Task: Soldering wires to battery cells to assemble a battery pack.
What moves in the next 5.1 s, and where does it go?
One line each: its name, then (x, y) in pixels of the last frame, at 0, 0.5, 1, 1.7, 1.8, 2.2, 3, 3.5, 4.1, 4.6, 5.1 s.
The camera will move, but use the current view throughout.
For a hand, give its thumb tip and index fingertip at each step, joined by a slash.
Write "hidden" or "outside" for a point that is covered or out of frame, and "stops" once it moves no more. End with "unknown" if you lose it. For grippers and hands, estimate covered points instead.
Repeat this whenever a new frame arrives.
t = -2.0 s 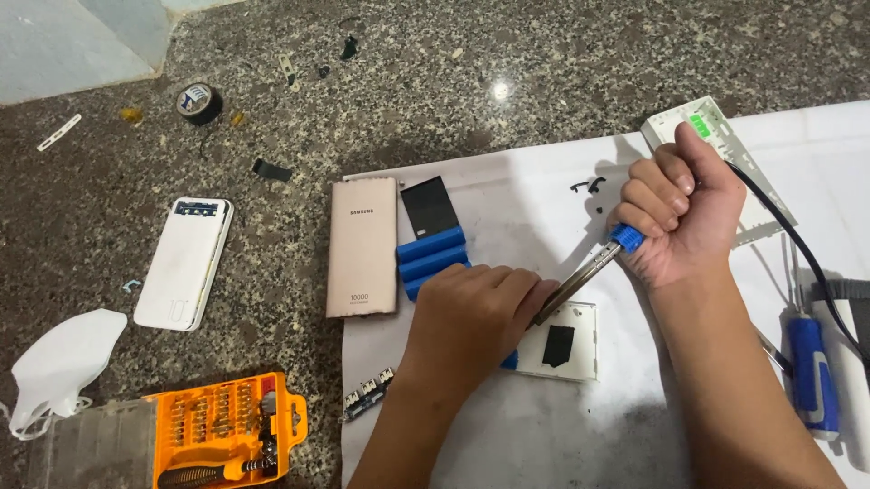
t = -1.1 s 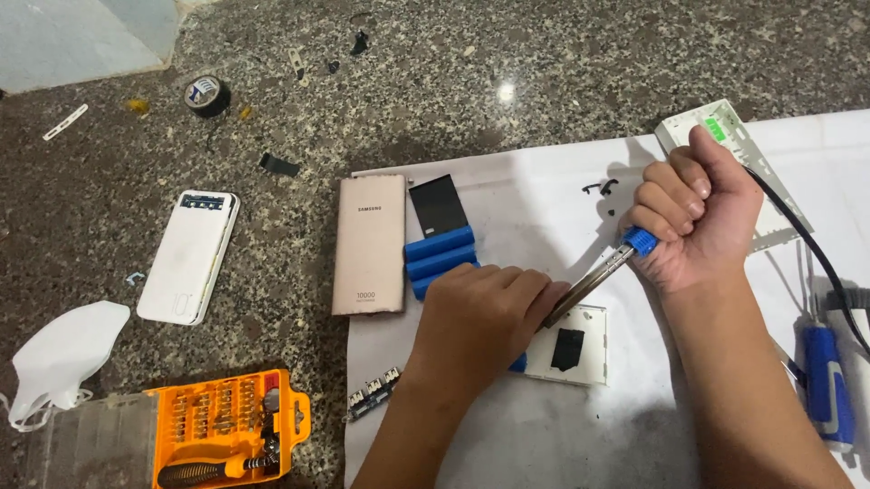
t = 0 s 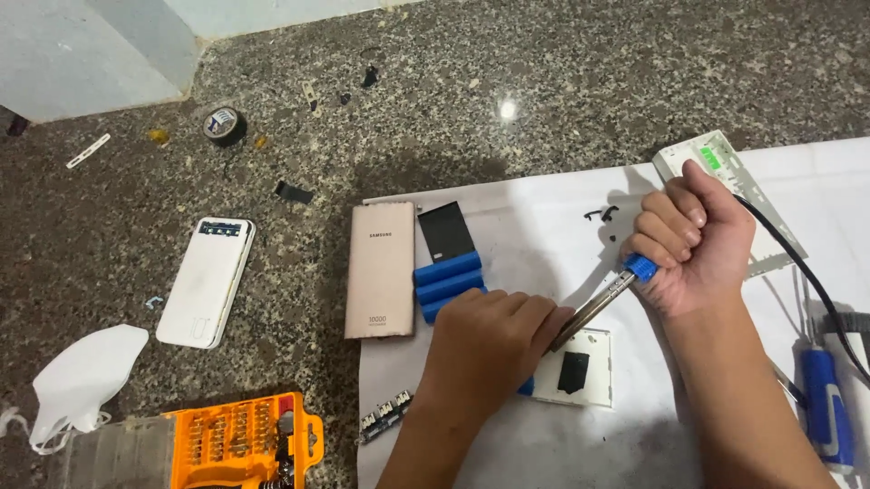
left hand: (568, 309)/(535, 332) (566, 307)/(536, 329) (566, 308)/(533, 331) (571, 309)/(533, 329) (570, 310)/(535, 328) (571, 314)/(541, 326) (582, 327)/(551, 324) (579, 323)/(550, 322) (588, 338)/(546, 327) (579, 329)/(544, 323) (573, 316)/(549, 320)

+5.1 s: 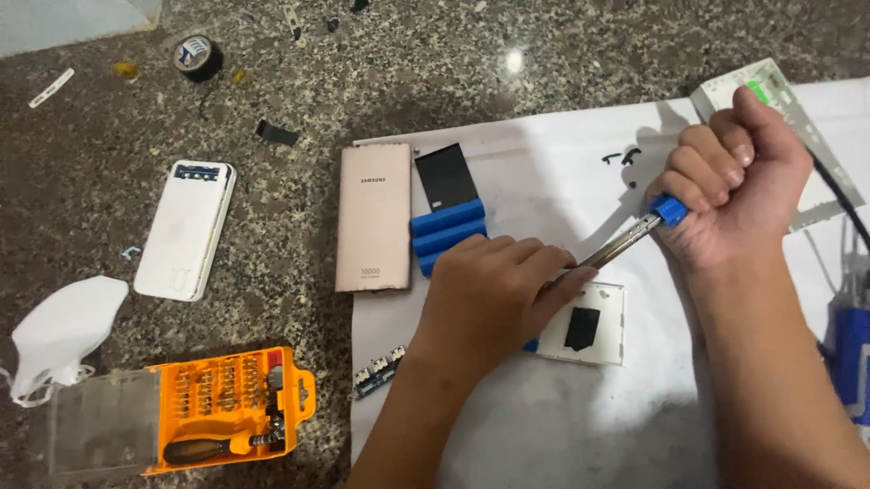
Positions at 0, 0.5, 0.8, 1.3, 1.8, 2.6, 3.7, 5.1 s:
left hand: (588, 270)/(561, 275) (589, 268)/(558, 274) (584, 270)/(561, 273) (583, 267)/(556, 273) (588, 271)/(560, 276) (571, 259)/(558, 253) stops

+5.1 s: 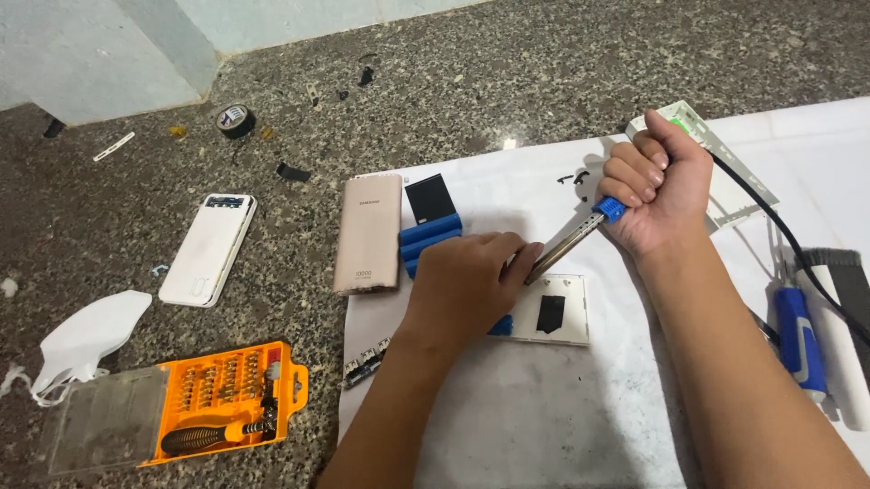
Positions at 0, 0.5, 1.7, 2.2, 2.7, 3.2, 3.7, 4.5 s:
left hand: (536, 252)/(524, 253) (535, 249)/(511, 271) (499, 232)/(466, 268) (486, 228)/(456, 252) (489, 223)/(465, 244) (493, 221)/(470, 240) (494, 228)/(472, 257) (517, 238)/(491, 268)
right hand: (649, 113)/(666, 163) (648, 114)/(666, 167) (651, 115)/(668, 167) (654, 114)/(667, 167) (665, 109)/(669, 164) (679, 107)/(672, 162) (676, 107)/(673, 163) (669, 107)/(671, 163)

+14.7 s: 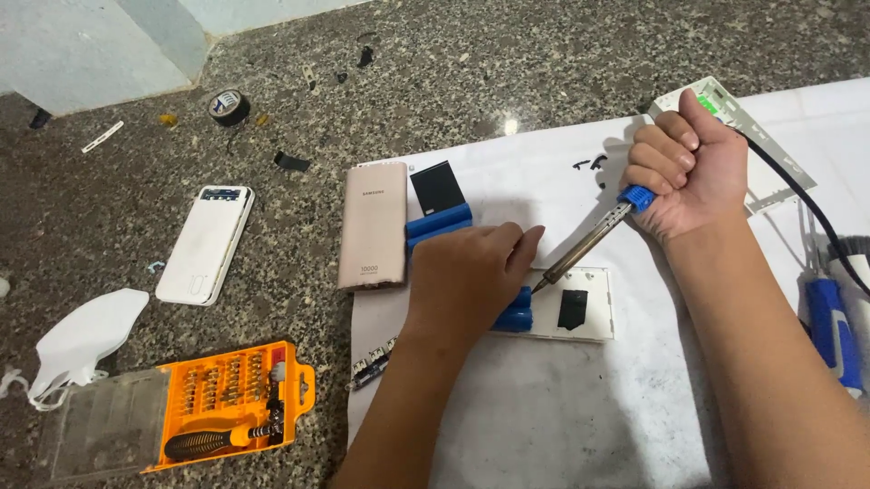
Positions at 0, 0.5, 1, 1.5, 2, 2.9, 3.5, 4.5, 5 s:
right hand: (682, 91)/(697, 146) (696, 90)/(706, 145) (691, 89)/(698, 146) (701, 83)/(697, 145) (702, 83)/(699, 145) (703, 85)/(710, 142) (696, 89)/(699, 145) (684, 89)/(692, 145) (680, 90)/(690, 146)

